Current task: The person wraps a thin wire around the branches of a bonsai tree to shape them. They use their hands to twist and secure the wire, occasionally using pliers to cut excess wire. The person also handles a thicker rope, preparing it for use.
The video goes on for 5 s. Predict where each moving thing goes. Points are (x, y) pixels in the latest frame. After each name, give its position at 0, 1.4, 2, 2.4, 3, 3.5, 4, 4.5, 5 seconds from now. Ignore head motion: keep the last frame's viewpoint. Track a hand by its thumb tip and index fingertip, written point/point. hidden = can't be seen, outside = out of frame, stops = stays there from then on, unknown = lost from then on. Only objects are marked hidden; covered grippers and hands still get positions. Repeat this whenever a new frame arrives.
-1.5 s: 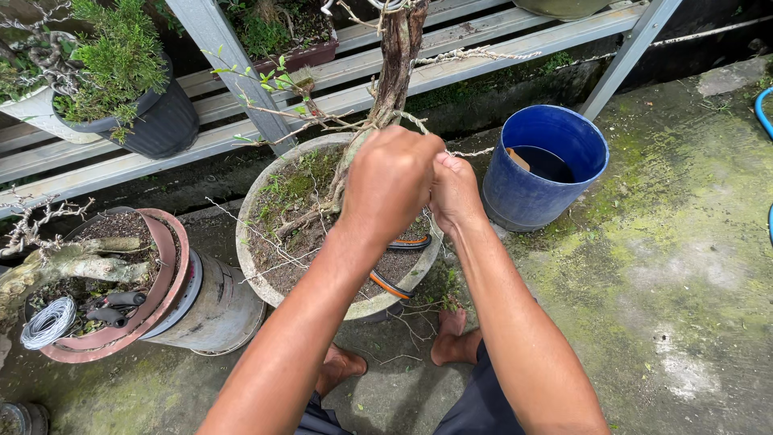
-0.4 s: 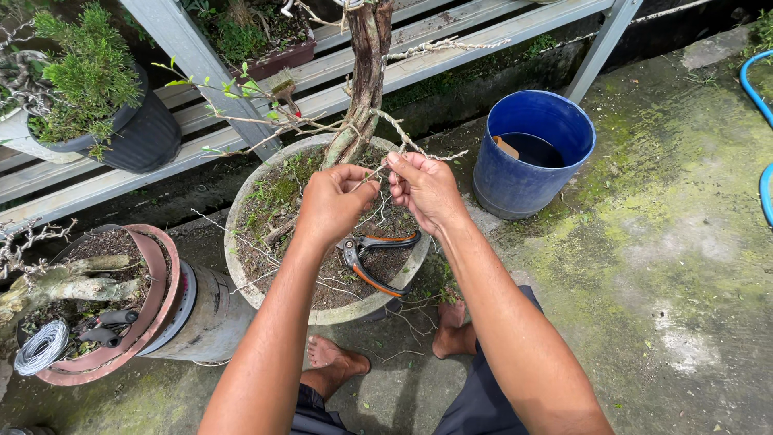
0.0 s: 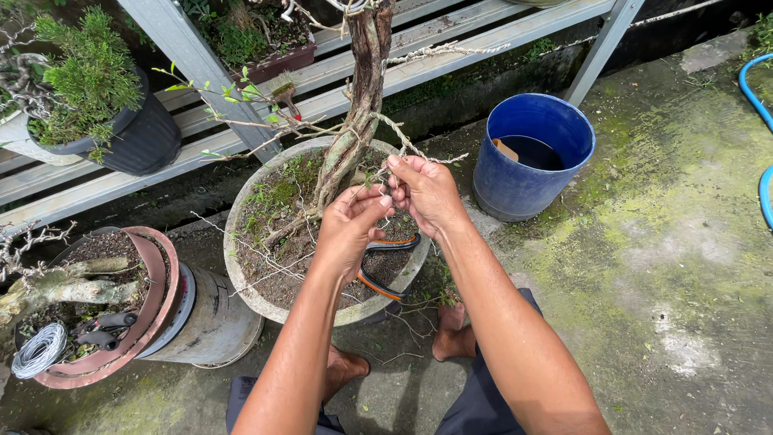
thin silver wire piece: (382, 193) (370, 213) (384, 196) (366, 210) (373, 207) (386, 184) (377, 194) (388, 171) (389, 188)
left hand: (392, 207)/(385, 196) (351, 208)/(344, 203) (383, 219)/(389, 215) (350, 237)/(353, 238) (359, 246)/(362, 240) (371, 178)/(380, 176) (364, 174)/(372, 166) (377, 177)/(379, 174) (371, 184)/(369, 183)
right hand: (389, 164)/(392, 176) (388, 163)/(389, 173) (393, 161)/(394, 173) (391, 162)/(389, 175) (394, 162)/(392, 172) (398, 166)/(389, 167) (385, 184)/(384, 180) (374, 167)/(375, 163) (408, 172)/(405, 164)

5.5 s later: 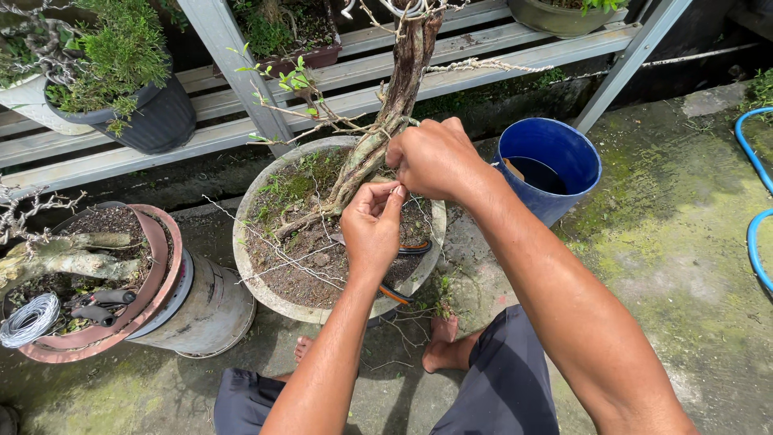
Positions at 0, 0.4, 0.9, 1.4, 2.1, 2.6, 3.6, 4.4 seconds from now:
thin silver wire piece: (401, 179) (405, 176) (418, 166) (427, 199) (423, 194) (428, 193) (433, 161) (424, 173)
left hand: (400, 197)/(400, 192) (404, 199)/(405, 195) (406, 198)/(406, 193) (398, 190)/(396, 187) (411, 201)/(414, 191) (415, 199)/(414, 190) (412, 121)/(419, 121) (385, 142)/(386, 139)
right hand: (405, 178)/(398, 179) (411, 178)/(406, 179) (419, 148)/(416, 148) (443, 208)/(440, 204) (416, 234)/(405, 222) (438, 177)/(443, 151) (438, 159)/(435, 169) (442, 164)/(440, 170)

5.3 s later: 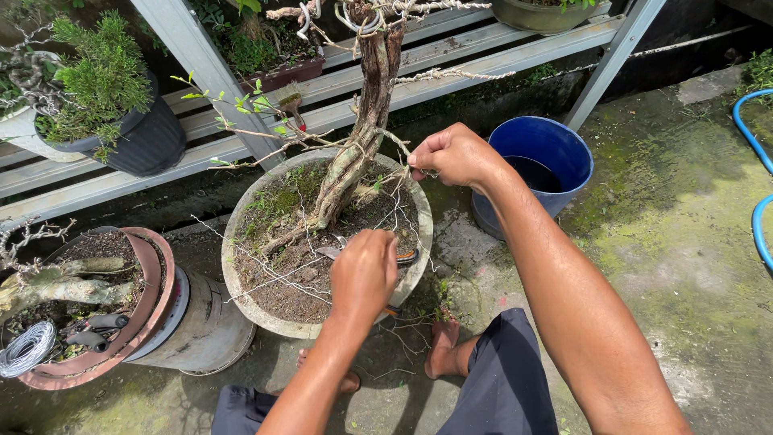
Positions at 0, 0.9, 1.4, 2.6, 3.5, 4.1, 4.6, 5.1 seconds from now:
thin silver wire piece: (396, 208) (421, 193) (314, 259) (305, 230) stops
thin silver wire piece: (436, 170) (436, 170) (436, 170) (436, 170) (436, 170) (441, 167) (452, 169) (463, 173)
left hand: (393, 251)/(392, 250) (458, 243)/(455, 243) (298, 271)/(299, 268) (422, 158)/(399, 170) (381, 193)/(390, 181) (386, 171)/(384, 164) (434, 163)/(433, 177) (452, 165)/(436, 171)
right hand: (415, 169)/(410, 175) (412, 167)/(409, 170) (416, 166)/(408, 168) (484, 176)/(479, 167) (447, 132)/(439, 137) (472, 178)/(469, 171) (471, 177)/(465, 167) (475, 178)/(473, 179)

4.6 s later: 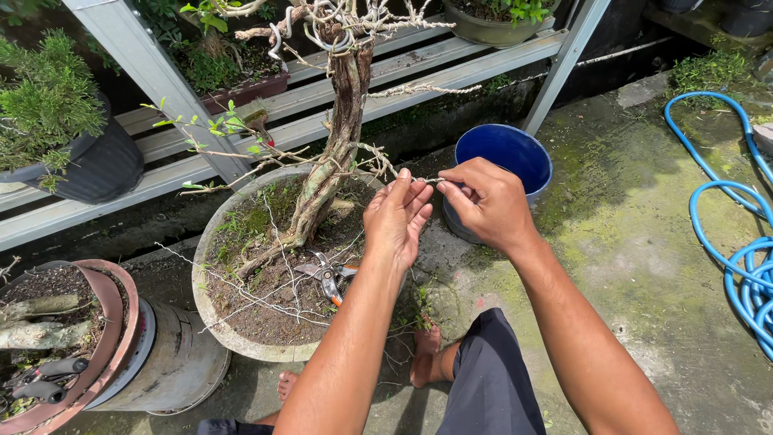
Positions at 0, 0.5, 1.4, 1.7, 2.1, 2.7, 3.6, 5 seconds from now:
thin silver wire piece: (425, 180) (436, 184) (435, 192) (434, 194) (432, 197) (428, 202) (432, 188) (431, 188)
left hand: (409, 176)/(408, 189) (427, 176)/(411, 183) (435, 190)/(408, 187) (436, 193)/(408, 188) (434, 196)/(406, 187) (427, 200)/(402, 187) (429, 182)/(408, 182) (422, 182)/(408, 185)
right hand: (446, 188)/(439, 179) (450, 189)/(448, 190) (455, 204)/(450, 196) (450, 205)/(446, 207) (445, 206)/(448, 211) (439, 207)/(440, 216) (440, 207)/(446, 193) (443, 189)/(440, 181)

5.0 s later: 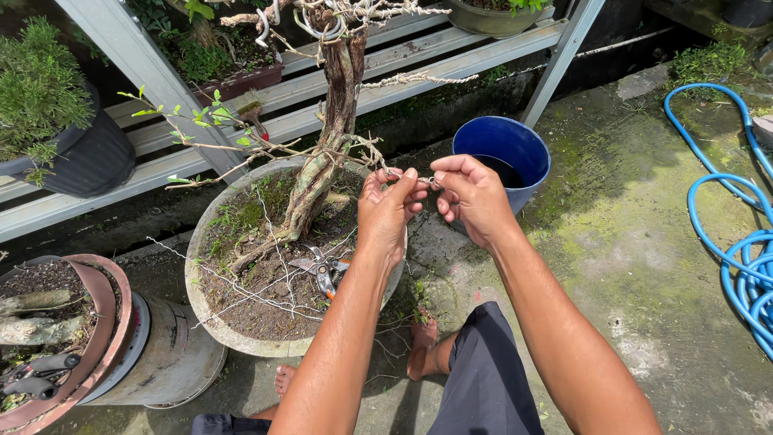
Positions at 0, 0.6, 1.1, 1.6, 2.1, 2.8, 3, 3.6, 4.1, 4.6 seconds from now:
thin silver wire piece: (426, 181) (423, 193) (424, 183) (425, 179) (415, 195) (413, 176) (419, 172) (405, 199) (416, 175) (410, 202)
left hand: (416, 176)/(402, 179) (416, 177)/(404, 178) (414, 172)/(406, 175) (417, 180)/(404, 179) (405, 176)/(403, 174) (405, 179)/(403, 175) stops
right hand: (438, 183)/(435, 175) (425, 207)/(428, 203) (429, 197)/(430, 197) (435, 185)/(439, 182) (424, 215)/(419, 210) (423, 200)/(414, 190) (438, 167)/(438, 175) (400, 224)/(403, 218) (426, 173)/(429, 181) (412, 220)/(414, 233)

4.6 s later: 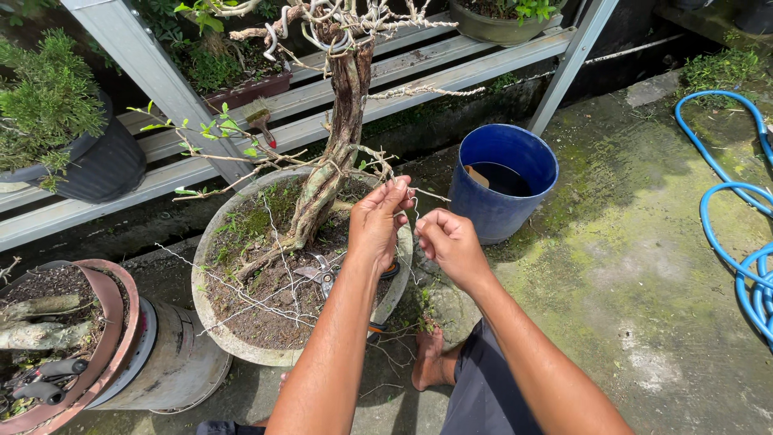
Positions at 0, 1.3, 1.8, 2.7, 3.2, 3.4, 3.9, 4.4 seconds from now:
thin silver wire piece: (415, 210) (405, 204) (412, 164) (416, 158) (377, 222) (391, 207) (423, 174) (383, 234)
left hand: (406, 189)/(407, 184) (402, 187)/(404, 187) (397, 187)/(401, 183) (395, 191)/(395, 183) (374, 174)/(381, 174) (377, 171)/(383, 172) (380, 187)/(383, 174) (378, 191)/(376, 191)
right hand: (418, 228)/(420, 241) (416, 225)/(407, 226) (436, 156)/(435, 163) (443, 159)/(439, 171) (381, 251)/(380, 261) (409, 226)/(401, 240) (453, 183)/(448, 188) (400, 224)/(392, 229)

